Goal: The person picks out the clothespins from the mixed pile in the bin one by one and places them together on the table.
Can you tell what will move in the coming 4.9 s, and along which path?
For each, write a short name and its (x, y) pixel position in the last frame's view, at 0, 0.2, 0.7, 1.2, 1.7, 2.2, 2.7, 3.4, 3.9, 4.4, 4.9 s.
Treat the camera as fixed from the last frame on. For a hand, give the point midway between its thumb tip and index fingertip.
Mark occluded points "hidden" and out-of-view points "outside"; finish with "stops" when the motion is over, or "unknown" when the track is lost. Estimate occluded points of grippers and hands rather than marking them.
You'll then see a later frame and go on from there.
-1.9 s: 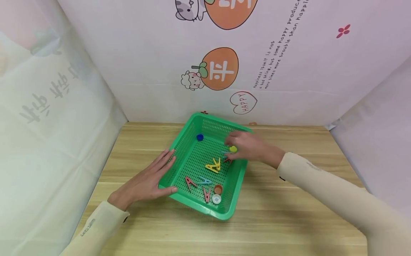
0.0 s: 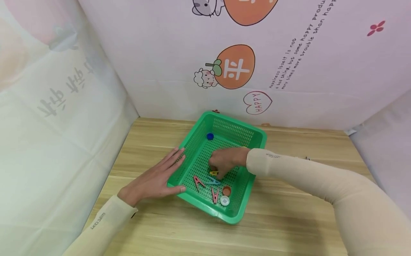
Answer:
yellow clothespin: (214, 173) (214, 174) (214, 173) (218, 161) (233, 148) (256, 141) (289, 143) (320, 150) (325, 158) (324, 162) (323, 161)
right hand: (224, 175) (224, 176) (224, 176) (227, 165) (241, 153) (265, 148) (295, 149) (326, 156) (332, 163) (330, 168) (329, 167)

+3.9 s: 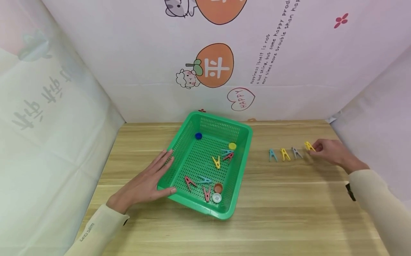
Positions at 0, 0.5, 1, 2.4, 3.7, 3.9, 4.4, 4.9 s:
right hand: (315, 151) (315, 155) (314, 155) (255, 132) (221, 157) stops

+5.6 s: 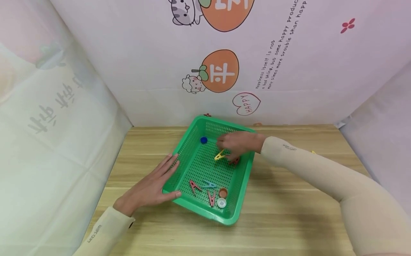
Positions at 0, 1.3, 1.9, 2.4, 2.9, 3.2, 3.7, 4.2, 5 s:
yellow clothespin: (220, 156) (277, 129) (313, 133) (328, 142) (330, 151) (327, 154) stops
right hand: (229, 155) (287, 132) (322, 138) (336, 147) (339, 156) (337, 159) (335, 161) (337, 159) (315, 140)

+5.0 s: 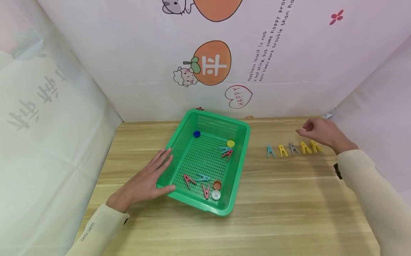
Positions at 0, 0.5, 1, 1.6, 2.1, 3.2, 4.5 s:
right hand: (304, 131) (284, 125) (270, 125) (257, 128) (249, 130) (223, 145) (196, 176)

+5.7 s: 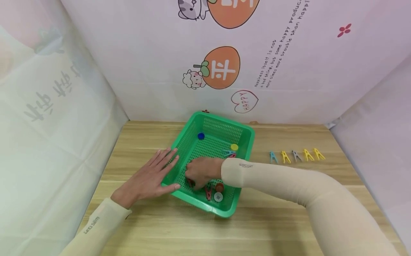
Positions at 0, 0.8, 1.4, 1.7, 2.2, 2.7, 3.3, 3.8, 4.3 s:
red clothespin: (191, 182) (185, 179) (201, 158) (214, 150) (235, 145) (260, 146) (278, 154) (281, 161) (280, 169)
right hand: (199, 186) (197, 180) (213, 162) (226, 154) (246, 150) (269, 152) (285, 160) (287, 170) (285, 176)

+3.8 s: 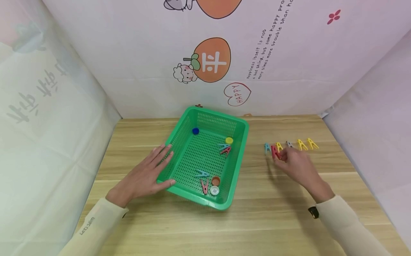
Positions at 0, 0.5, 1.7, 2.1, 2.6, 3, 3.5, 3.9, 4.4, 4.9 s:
red clothespin: (275, 152) (274, 160) (273, 166) stops
right hand: (281, 160) (280, 167) (278, 172) (279, 160) (265, 146) (249, 142) (230, 147) (218, 153) (209, 166) (211, 170)

